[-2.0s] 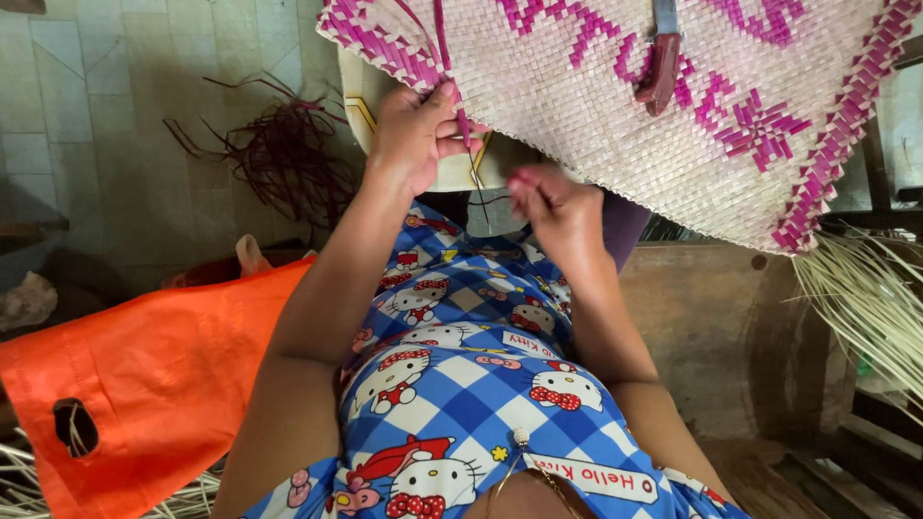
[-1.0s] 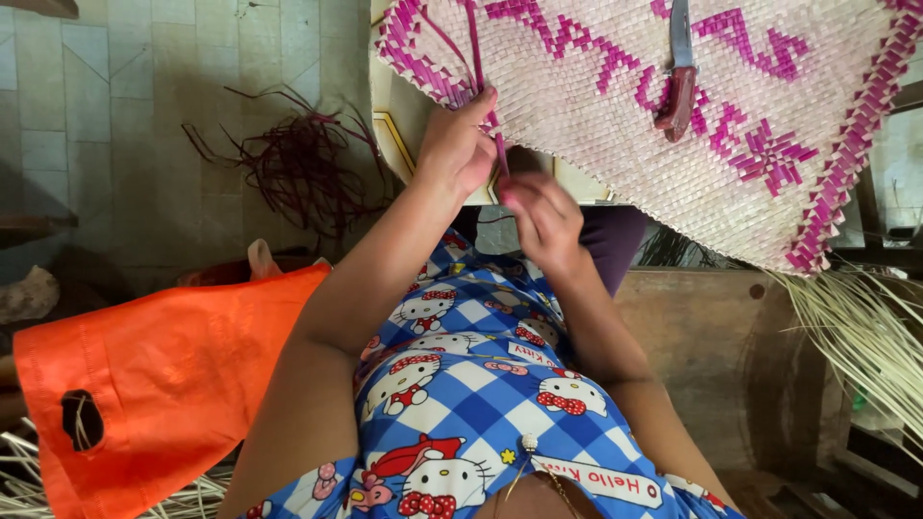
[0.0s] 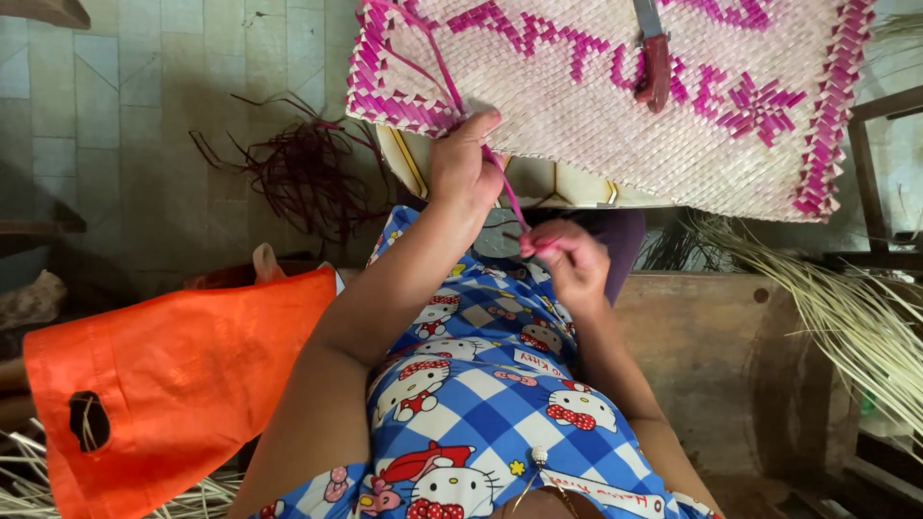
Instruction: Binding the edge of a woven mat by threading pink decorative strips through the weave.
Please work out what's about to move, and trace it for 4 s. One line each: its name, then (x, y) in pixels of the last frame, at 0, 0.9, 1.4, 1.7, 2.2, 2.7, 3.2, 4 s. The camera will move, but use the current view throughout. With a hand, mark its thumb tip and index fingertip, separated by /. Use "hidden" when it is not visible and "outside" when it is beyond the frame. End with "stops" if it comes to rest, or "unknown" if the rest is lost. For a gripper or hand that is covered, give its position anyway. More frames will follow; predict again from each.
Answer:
long pink decorative strip: (506, 187) (536, 266) (597, 232) (506, 187) (497, 161) (506, 163) stops
left hand: (494, 110)/(466, 109) (452, 125)/(465, 120) (481, 143)/(458, 128) (483, 138)/(465, 112) (471, 124)/(465, 118) (485, 129)/(480, 134) stops
right hand: (538, 246)/(535, 243) (594, 244)/(598, 235) (733, 323)/(750, 336) (660, 248)/(663, 254) (536, 196)/(529, 197) (536, 206)/(528, 192) stops

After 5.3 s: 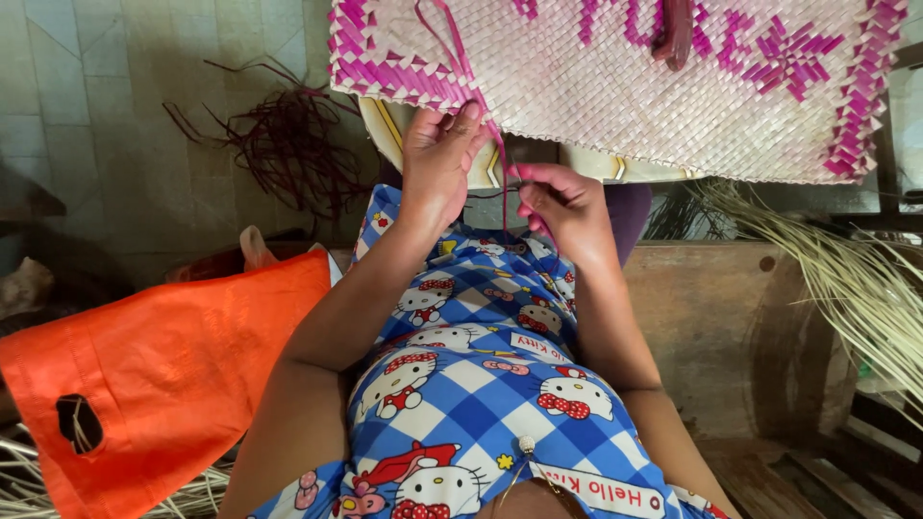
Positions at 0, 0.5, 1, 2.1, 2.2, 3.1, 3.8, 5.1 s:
thin metal needle: (509, 161) (508, 156) (509, 152) (503, 149) (503, 149) (499, 139) (464, 110) (464, 110)
left hand: (468, 117)/(455, 130) (469, 115)/(462, 104) (479, 123)/(471, 111) (478, 126)/(469, 109) (478, 125)/(468, 110) (484, 131)/(477, 115) (479, 113)/(475, 104) (447, 99)/(445, 105)
right hand: (524, 191)/(518, 171) (522, 178)/(521, 169) (523, 170)/(521, 162) (520, 176)/(518, 167) (521, 177)/(518, 167) (518, 174)/(517, 163) (532, 161)/(525, 166) (492, 172)/(487, 187)

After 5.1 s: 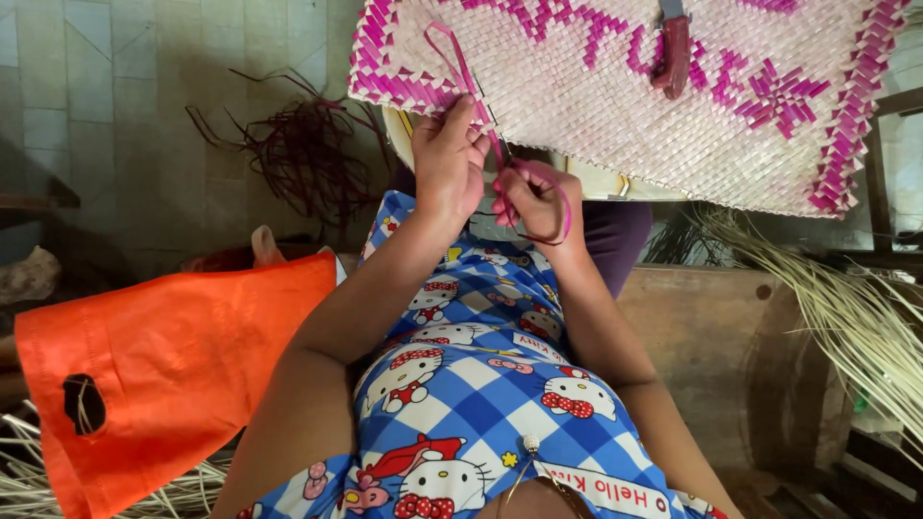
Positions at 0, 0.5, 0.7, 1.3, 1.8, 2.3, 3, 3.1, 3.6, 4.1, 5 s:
long pink decorative strip: (498, 153) (510, 195) (508, 192) (508, 188) (500, 181) (507, 180) (510, 178) (509, 179) (496, 172) (497, 189) (502, 195)
left hand: (466, 103)/(463, 109) (462, 104)/(462, 106) (456, 97)/(456, 107) (473, 117)/(464, 112) (475, 119)/(464, 116) (476, 113)/(473, 104) (474, 110)/(480, 105) (469, 102)/(476, 97) (453, 88)/(449, 89) (449, 93)/(455, 93) (447, 95)/(451, 104)
right hand: (506, 175)/(500, 189) (541, 256)/(538, 263) (536, 231)/(528, 221) (521, 108)/(528, 106) (485, 90)/(485, 85) (481, 80)/(468, 70) (472, 68)/(460, 65) (479, 59)/(474, 57) (514, 208)/(518, 200) (501, 213)/(506, 211) (513, 238)/(512, 244)

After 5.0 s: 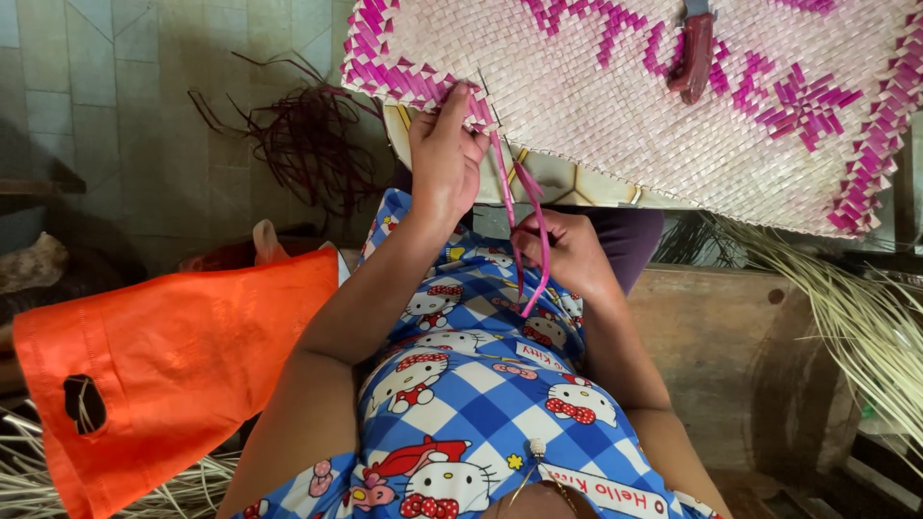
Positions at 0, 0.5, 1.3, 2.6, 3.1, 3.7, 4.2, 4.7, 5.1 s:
woven straw mat with pink lettering: (639, 92) (641, 95) (653, 95) stops
long pink decorative strip: (509, 199) (510, 202) (516, 194) (524, 145) (538, 160) (523, 163) (525, 135) (525, 145) (534, 150)
thin metal needle: (489, 98) (489, 98) (522, 123) hidden hidden hidden hidden (525, 92) (531, 114)
left hand: (457, 96)/(461, 105) (475, 106)/(483, 126) (504, 122)/(509, 121) (504, 122)/(513, 121) (472, 104)/(488, 143) (488, 103)/(491, 146) (489, 108)/(490, 155) (504, 112)/(511, 133) (494, 115)/(502, 113)
right hand: (519, 242)/(518, 248) (535, 251)/(531, 248) (513, 96)/(516, 87) (520, 20)/(509, 35) (566, 104)/(559, 84) (543, 159)/(538, 154) (539, 155)/(535, 145) (535, 141)/(523, 141) (549, 147)/(540, 141)

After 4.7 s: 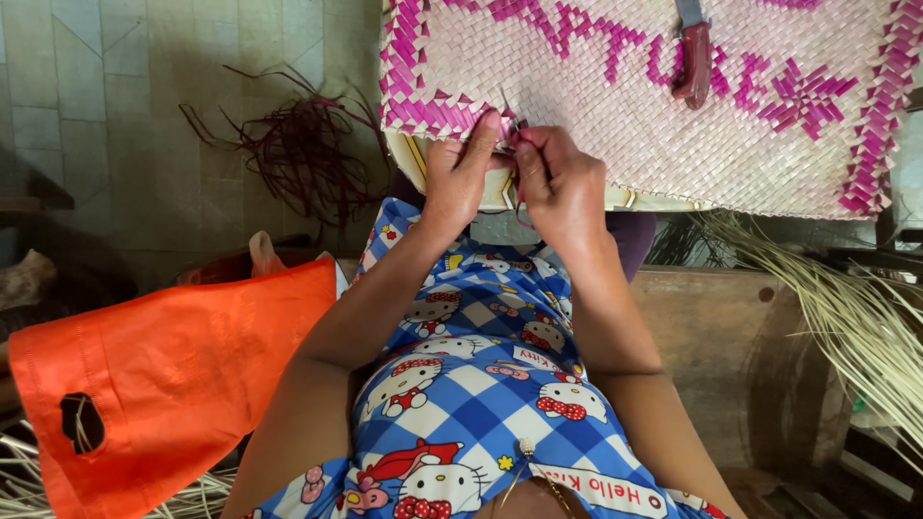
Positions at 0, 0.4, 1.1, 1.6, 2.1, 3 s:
thin metal needle: (506, 104) (513, 125) (518, 116) (516, 125) (500, 131) hidden
left hand: (494, 119)/(502, 140) (485, 123)/(493, 120) (487, 122)/(492, 132) (484, 115)/(492, 129) (489, 110)/(482, 103) (488, 113)/(477, 101)
right hand: (524, 147)/(513, 148) (538, 153)/(530, 148) (550, 131)/(541, 133) (537, 138)/(532, 144) (512, 157)/(505, 156) (515, 163)/(510, 158)

